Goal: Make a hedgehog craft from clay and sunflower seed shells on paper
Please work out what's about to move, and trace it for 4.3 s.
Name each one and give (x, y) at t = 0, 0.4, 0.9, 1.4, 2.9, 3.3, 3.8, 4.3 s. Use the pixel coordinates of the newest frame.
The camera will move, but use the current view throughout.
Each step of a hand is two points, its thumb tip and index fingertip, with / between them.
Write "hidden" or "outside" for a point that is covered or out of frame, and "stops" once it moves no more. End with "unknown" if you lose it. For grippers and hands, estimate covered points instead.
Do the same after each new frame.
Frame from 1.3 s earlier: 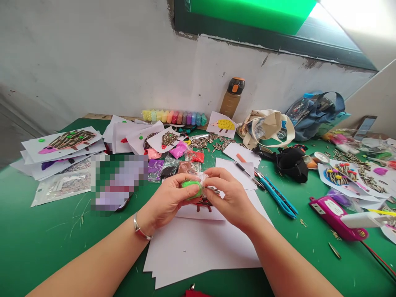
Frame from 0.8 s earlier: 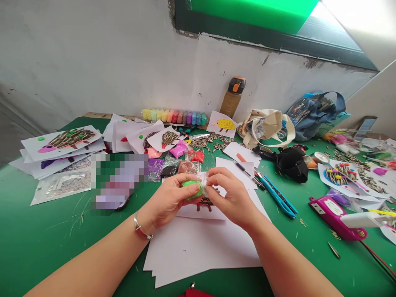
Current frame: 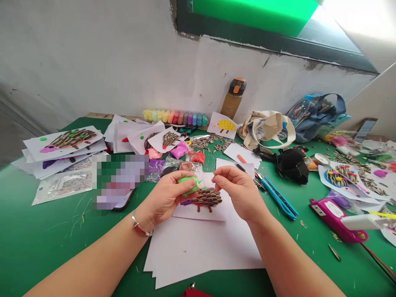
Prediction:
right hand: (215, 177)/(214, 175) (219, 170)/(218, 182) (217, 175)/(219, 183) (218, 175)/(219, 184) (217, 187)/(211, 192) (216, 188)/(214, 197) stops

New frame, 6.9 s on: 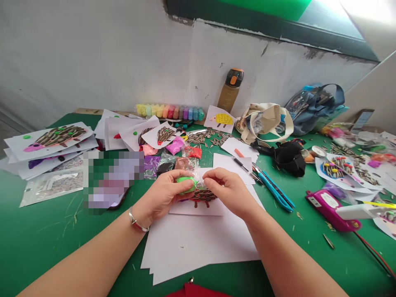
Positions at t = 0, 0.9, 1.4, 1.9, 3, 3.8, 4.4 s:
left hand: (197, 181)/(194, 177) (200, 185)/(197, 183) (199, 184)/(197, 183) (202, 186)/(201, 185) (199, 182)/(196, 179) (197, 179)/(193, 175) (197, 180)/(192, 174)
right hand: (207, 181)/(203, 182) (203, 186)/(195, 183) (201, 189)/(193, 188) (203, 195)/(198, 196) (203, 189)/(198, 189) (209, 173)/(208, 178) (204, 182)/(203, 185)

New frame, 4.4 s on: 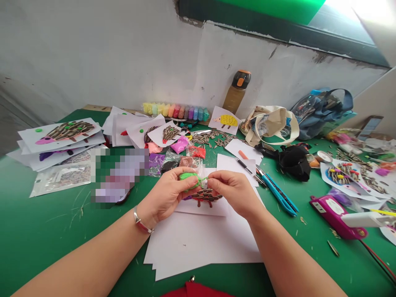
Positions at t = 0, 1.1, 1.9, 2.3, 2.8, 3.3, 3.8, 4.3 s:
left hand: (202, 179)/(197, 172) (195, 173)/(190, 168) (195, 175)/(191, 171) stops
right hand: (209, 181)/(207, 184) (219, 175)/(213, 174) (217, 186)/(212, 190) (217, 188)/(210, 191) (217, 192)/(210, 197) (215, 191)/(211, 196) (213, 192)/(211, 199) (214, 195)/(208, 199)

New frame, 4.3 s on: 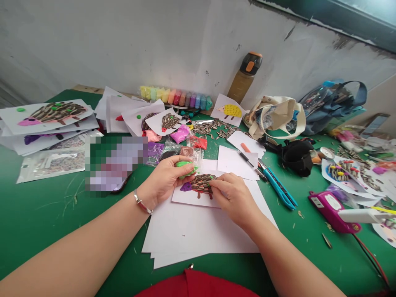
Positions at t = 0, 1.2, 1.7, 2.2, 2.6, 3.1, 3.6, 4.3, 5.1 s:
bag of green clay: (186, 167) (187, 167) (189, 169) (186, 170) (190, 174) (192, 175) (184, 164) stops
left hand: (195, 166)/(192, 162) (195, 166)/(192, 162) (199, 163)/(196, 164) (200, 164)/(196, 166) (204, 168)/(198, 170) (205, 168)/(199, 170) (191, 153)/(187, 159) (191, 155)/(187, 157) (191, 157)/(187, 158)
right hand: (215, 187)/(208, 191) (222, 183)/(210, 182) (221, 174)/(209, 172) (201, 175)/(191, 167) (202, 179)/(195, 181) (207, 185)/(208, 189) (224, 155)/(219, 163) (219, 162)/(222, 164) (223, 157)/(225, 165)

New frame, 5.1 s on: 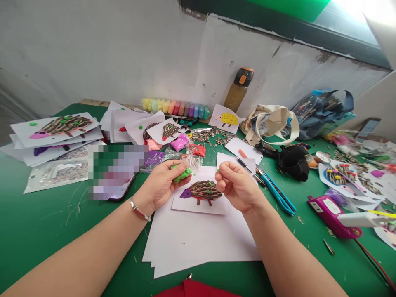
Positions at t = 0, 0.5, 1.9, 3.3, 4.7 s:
bag of green clay: (183, 172) (182, 172) (182, 172) (182, 172) (181, 164)
left hand: (190, 164)/(186, 165) (190, 164)/(186, 165) (188, 164)/(186, 164) (189, 165)/(185, 166) (180, 156)/(180, 155)
right hand: (220, 164)/(222, 171) (221, 164)/(218, 166) (211, 177)/(212, 182) (210, 190)/(208, 199) (227, 185)/(217, 183)

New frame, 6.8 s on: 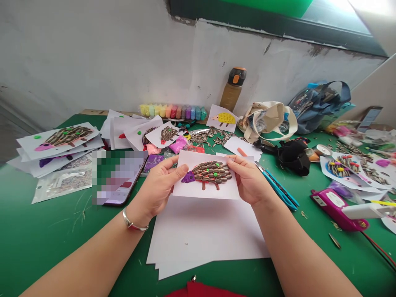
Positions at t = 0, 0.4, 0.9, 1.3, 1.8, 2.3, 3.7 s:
paper card with purple-headed seed hedgehog: (207, 175) (205, 178) (204, 177) (204, 178) (204, 176) (196, 171) (199, 168)
left hand: (191, 165)/(191, 157) (195, 173)/(194, 170) (195, 173)/(194, 170) (195, 170)/(195, 167) (192, 165)/(200, 166) (179, 157)/(191, 158) (182, 160)/(191, 160)
right hand: (226, 159)/(225, 160) (223, 161)/(223, 160) (223, 161)/(223, 161) (224, 160)/(223, 160) (223, 161)/(223, 161) (216, 165)/(210, 167) (219, 161)/(211, 162)

